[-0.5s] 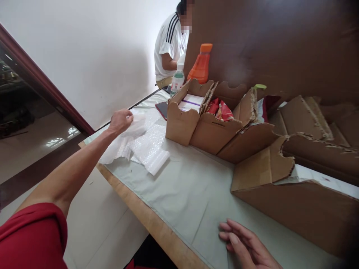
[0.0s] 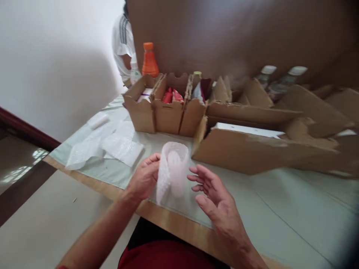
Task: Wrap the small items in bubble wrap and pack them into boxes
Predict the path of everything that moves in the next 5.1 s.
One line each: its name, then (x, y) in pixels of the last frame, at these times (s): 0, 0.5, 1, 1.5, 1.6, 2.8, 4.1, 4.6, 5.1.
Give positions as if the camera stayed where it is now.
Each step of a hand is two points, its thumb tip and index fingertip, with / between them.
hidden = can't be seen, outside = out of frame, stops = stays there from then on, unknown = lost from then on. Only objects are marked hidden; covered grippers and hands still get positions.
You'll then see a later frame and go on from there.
long bubble wrap strip: (173, 170) (195, 200) (197, 200) (197, 201) (207, 211) (239, 202) (192, 201) (173, 195) (175, 174)
left hand: (168, 162)/(168, 162) (179, 186)/(186, 188) (158, 192)/(162, 193) (168, 206)/(150, 176) (169, 207)/(155, 174) (209, 206)/(214, 187) (163, 171)/(164, 160) (164, 181)/(173, 173) (158, 192)/(162, 176)
right hand: (195, 192)/(197, 168) (243, 215)/(244, 196) (236, 218)/(234, 206) (253, 210)/(251, 202) (272, 222)/(267, 207) (318, 243)/(312, 222) (223, 243)/(215, 218) outside/(164, 245) (198, 208)/(199, 188)

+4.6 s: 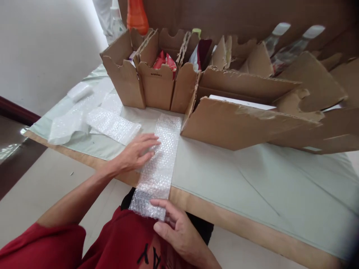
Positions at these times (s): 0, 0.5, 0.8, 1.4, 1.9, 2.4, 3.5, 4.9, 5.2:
long bubble wrap strip: (159, 164) (163, 146) (163, 146) (161, 147) (160, 152) (158, 159) (157, 171) (333, 119) (225, 92)
left hand: (151, 152)/(161, 145) (146, 162)/(150, 149) (146, 162)/(148, 148) (149, 162)/(152, 152) (148, 164)/(151, 155) (149, 166)/(152, 158) (149, 175)/(151, 148) (200, 116)/(207, 89) (200, 113)/(207, 100)
right hand: (156, 225)/(150, 202) (181, 174)/(184, 158) (168, 179)/(162, 171) (172, 173)/(166, 166) (171, 171)/(168, 163) (169, 174)/(167, 166) (166, 178)/(165, 168) (357, 110)/(341, 104) (230, 77)/(233, 83)

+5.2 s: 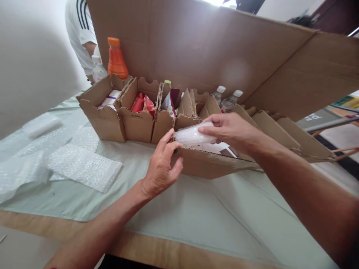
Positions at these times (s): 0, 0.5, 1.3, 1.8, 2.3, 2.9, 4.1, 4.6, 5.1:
long bubble wrap strip: (195, 135) (179, 135) (183, 139) (183, 139) (183, 139) (183, 139) hidden hidden hidden
cardboard box with white carton: (210, 152) (210, 152) (213, 154) (206, 160) (244, 183) (249, 177) (243, 131) stops
cardboard box with biscuit bag: (196, 106) (196, 106) (196, 106) (196, 106) (196, 106) (196, 106) (196, 106) (200, 123) (227, 206)
left hand: (177, 155)/(182, 146) (176, 153)/(181, 144) (186, 164)/(176, 138) (176, 189)/(165, 160) (208, 224)/(199, 185) (225, 248)/(231, 213) (188, 218)/(198, 206) (184, 202)/(187, 190) (150, 236)/(151, 219)
right hand: (197, 126)/(199, 130) (182, 137)/(178, 140) (231, 169)/(233, 156) (257, 197)/(252, 169) (285, 191)/(265, 170) (271, 176)/(249, 159) (225, 179)/(217, 172) (204, 131)/(199, 126) outside

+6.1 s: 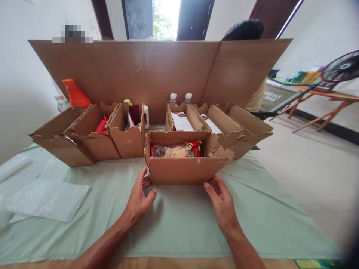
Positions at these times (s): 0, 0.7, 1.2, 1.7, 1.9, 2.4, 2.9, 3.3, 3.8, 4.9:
short bubble wrap sheet: (49, 200) (49, 200) (49, 200) (50, 196) (45, 197) (118, 226) (131, 196) (128, 199) (128, 198) (128, 213)
cardboard box with biscuit bag: (182, 159) (203, 157) (191, 157) stops
left hand: (156, 187)/(149, 166) (162, 201)/(160, 174) (150, 242)/(157, 211) outside/(103, 267) outside/(76, 236) (115, 199)/(113, 179) (102, 243)/(111, 225) (112, 228)/(121, 210) (115, 220)/(120, 202) (116, 219)/(118, 206)
right hand: (205, 178)/(206, 171) (210, 188)/(218, 177) unknown

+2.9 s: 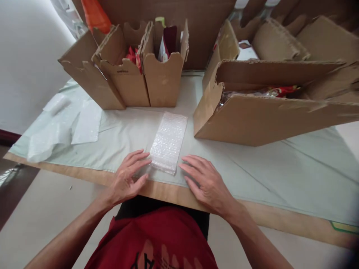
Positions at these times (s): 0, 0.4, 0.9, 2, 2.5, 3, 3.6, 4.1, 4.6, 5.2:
short bubble wrap sheet: (169, 142) (166, 144) (165, 143) (165, 155) (170, 168) outside (305, 109) (221, 78) stops
cardboard box with biscuit bag: (269, 105) (269, 105) (269, 105) (269, 105) (269, 105) (269, 105) (278, 106) (271, 105) (190, 122) (191, 126)
left hand: (146, 171)/(153, 160) (152, 163)/(158, 152) (154, 158)/(158, 146) (155, 157)/(156, 148) (163, 167)/(156, 145) (218, 139)/(237, 93) (242, 118)/(262, 118) (213, 131)/(206, 97) (172, 146)/(158, 122) (170, 173)/(153, 144)
right hand: (189, 173)/(178, 166) (181, 160)/(176, 157) (176, 163)/(169, 162) (173, 165)/(169, 160) (180, 172)/(180, 155) (344, 161)/(336, 147) (296, 116)/(293, 124) outside (247, 146)/(242, 141) (227, 139)/(229, 129)

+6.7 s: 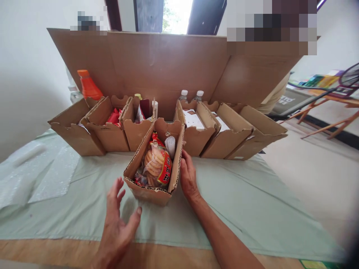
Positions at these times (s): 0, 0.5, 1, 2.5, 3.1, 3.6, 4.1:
cardboard box with biscuit bag: (157, 163) (166, 163) (160, 158) (167, 122) stops
cardboard box with maroon snack pouches: (140, 121) (140, 121) (140, 121) (140, 121) (132, 125) (123, 196) (131, 191)
left hand: (138, 205)/(124, 182) (146, 198)/(143, 175) (147, 185)/(144, 169) (147, 192)/(152, 184) (132, 202)/(138, 194) (115, 261)/(124, 249) (118, 239)/(106, 213)

